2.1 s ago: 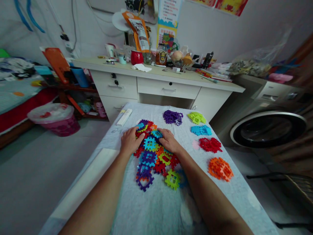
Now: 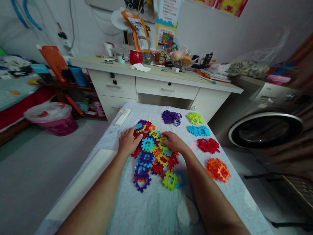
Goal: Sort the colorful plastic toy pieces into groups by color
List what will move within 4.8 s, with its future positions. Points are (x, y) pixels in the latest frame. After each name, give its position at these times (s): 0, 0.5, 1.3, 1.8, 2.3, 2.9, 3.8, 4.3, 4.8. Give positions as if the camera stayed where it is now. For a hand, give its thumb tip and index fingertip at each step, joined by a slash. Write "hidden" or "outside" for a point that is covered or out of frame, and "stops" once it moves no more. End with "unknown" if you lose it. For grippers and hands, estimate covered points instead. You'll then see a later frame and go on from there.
lime green plastic piece: (163, 140) (169, 136) (194, 116) (194, 116) hidden hidden hidden hidden hidden
lime green plastic piece: (165, 148) (165, 148) (165, 148) (165, 148) (165, 148) (166, 146) (190, 121) (196, 117) (195, 117)
right hand: (162, 143)/(160, 136) (170, 139)/(167, 136) (196, 116)/(196, 114) (197, 117)/(196, 113) (171, 136)/(168, 133) (169, 152)/(166, 144) (190, 125)/(191, 123) (199, 117)/(202, 118) (198, 119)/(198, 118)

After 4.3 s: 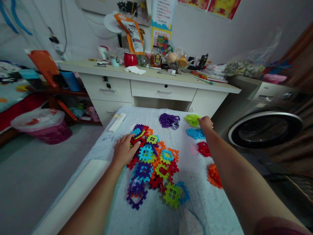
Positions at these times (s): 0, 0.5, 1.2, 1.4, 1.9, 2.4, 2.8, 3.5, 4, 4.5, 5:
light blue gear piece: (167, 155) (167, 155) (167, 155) (167, 156) (169, 154) (170, 157) (177, 147) (198, 132) hidden hidden hidden
left hand: (138, 141)/(136, 136) (138, 141)/(136, 136) (137, 140)/(137, 137) (138, 141)/(137, 138) (136, 143)/(138, 138) (140, 146)/(142, 143) (140, 145)/(142, 143) (141, 145)/(143, 143) (142, 146)/(143, 144) (142, 146)/(143, 144) (146, 154)/(146, 147)
right hand: (198, 119)/(201, 120) (197, 121)/(197, 120) (167, 151)/(164, 144) (166, 160)/(162, 148) (170, 158)/(166, 151) (171, 164)/(170, 161) (181, 153)/(179, 150) (203, 136)/(200, 133) (202, 140)/(198, 135) (193, 145)/(190, 140) (178, 164)/(175, 158)

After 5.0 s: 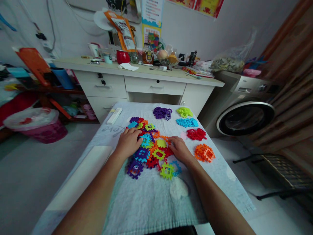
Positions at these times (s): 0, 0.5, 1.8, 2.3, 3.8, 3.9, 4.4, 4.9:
orange square piece: (165, 140) (167, 141) (189, 151) hidden hidden hidden hidden (193, 153)
light blue ring piece: (175, 168) (175, 168) (175, 168) (175, 168) (176, 155) (176, 153) (182, 145) (189, 119)
left hand: (141, 138)/(142, 133) (144, 146)/(141, 136) (144, 148)/(143, 138) (144, 148)/(142, 138) (143, 147)/(142, 138) (143, 147)/(142, 138) (142, 145)/(141, 138) (140, 144)/(139, 138)
right hand: (169, 145)/(167, 141) (168, 142)/(168, 137) (193, 155)/(189, 153) (188, 154)/(186, 152) (176, 150)/(176, 154) (176, 151)/(176, 148) (181, 149)/(180, 140) (188, 121)/(191, 118)

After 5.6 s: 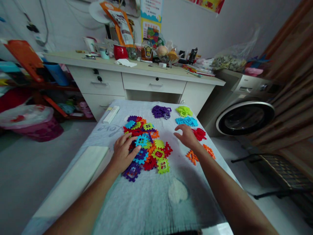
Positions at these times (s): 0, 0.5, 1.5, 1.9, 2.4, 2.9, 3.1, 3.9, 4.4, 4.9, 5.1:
red plastic piece: (168, 149) (167, 149) (187, 134) (186, 134) hidden hidden hidden hidden hidden hidden hidden
small lime green gear piece: (159, 144) (159, 144) (159, 144) (159, 144) (159, 144) (161, 144) (164, 138) (181, 108) (178, 109) hidden hidden
left hand: (139, 146)/(137, 139) (138, 147)/(137, 139) (138, 147)/(137, 139) (139, 147)/(137, 139) (138, 146)/(136, 138) (138, 146)/(136, 138) (137, 144)/(135, 137) (138, 142)/(136, 135) (137, 142)/(136, 134) (131, 139)/(130, 134) (130, 139)/(130, 134)
right hand: (175, 134)/(174, 131) (169, 153)/(163, 148) (187, 136)/(182, 135) (184, 137)/(181, 136) (166, 150)/(164, 143) (163, 150)/(160, 143) (167, 143)/(165, 138) (182, 109)/(182, 106) (180, 108)/(179, 109) (170, 118)/(168, 116) (159, 128)/(157, 126)

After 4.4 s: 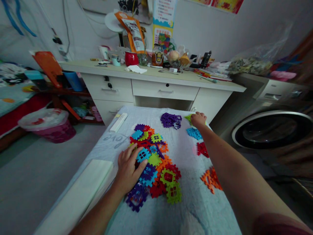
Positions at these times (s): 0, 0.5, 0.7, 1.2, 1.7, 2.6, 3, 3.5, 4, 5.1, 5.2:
purple plastic piece: hidden (162, 146) (162, 146) (161, 145) (172, 135) hidden hidden hidden hidden hidden hidden
lime green window piece: (156, 138) (156, 138) (156, 138) (156, 138) (156, 138) (156, 138) (159, 136) (161, 135) (190, 117) stops
left hand: (144, 159)/(144, 149) (137, 155)/(137, 148) (137, 155)/(137, 148) (140, 156)/(140, 149) stops
right hand: (192, 117)/(191, 118) (182, 129)/(179, 127) (169, 142)/(167, 138) (166, 145)/(162, 144) (176, 133)/(176, 134) (167, 128)/(169, 127) (159, 139)/(160, 133) (162, 138)/(162, 134) (191, 119)/(191, 117) (194, 119)/(193, 115) (194, 119)/(194, 115)

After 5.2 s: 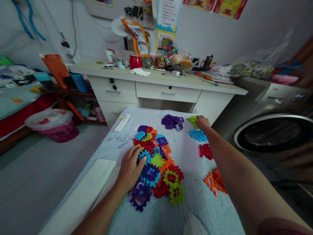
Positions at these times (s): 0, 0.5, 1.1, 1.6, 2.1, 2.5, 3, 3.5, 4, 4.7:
purple gear piece: (162, 142) (162, 142) (162, 141) (165, 140) (171, 127) (172, 123) hidden hidden hidden hidden
light blue plastic piece: (159, 137) (159, 137) (159, 137) (159, 137) (159, 137) (159, 137) (159, 137) (162, 137) (169, 138) (170, 139)
right hand: (196, 121)/(196, 117) (196, 121)/(195, 117) (167, 142)/(163, 137) (166, 144)/(167, 140) (172, 131)/(171, 127) (175, 127)/(172, 123) (166, 139)/(165, 135) (165, 138)/(163, 139) (173, 137)/(173, 138) (169, 143)/(171, 137)

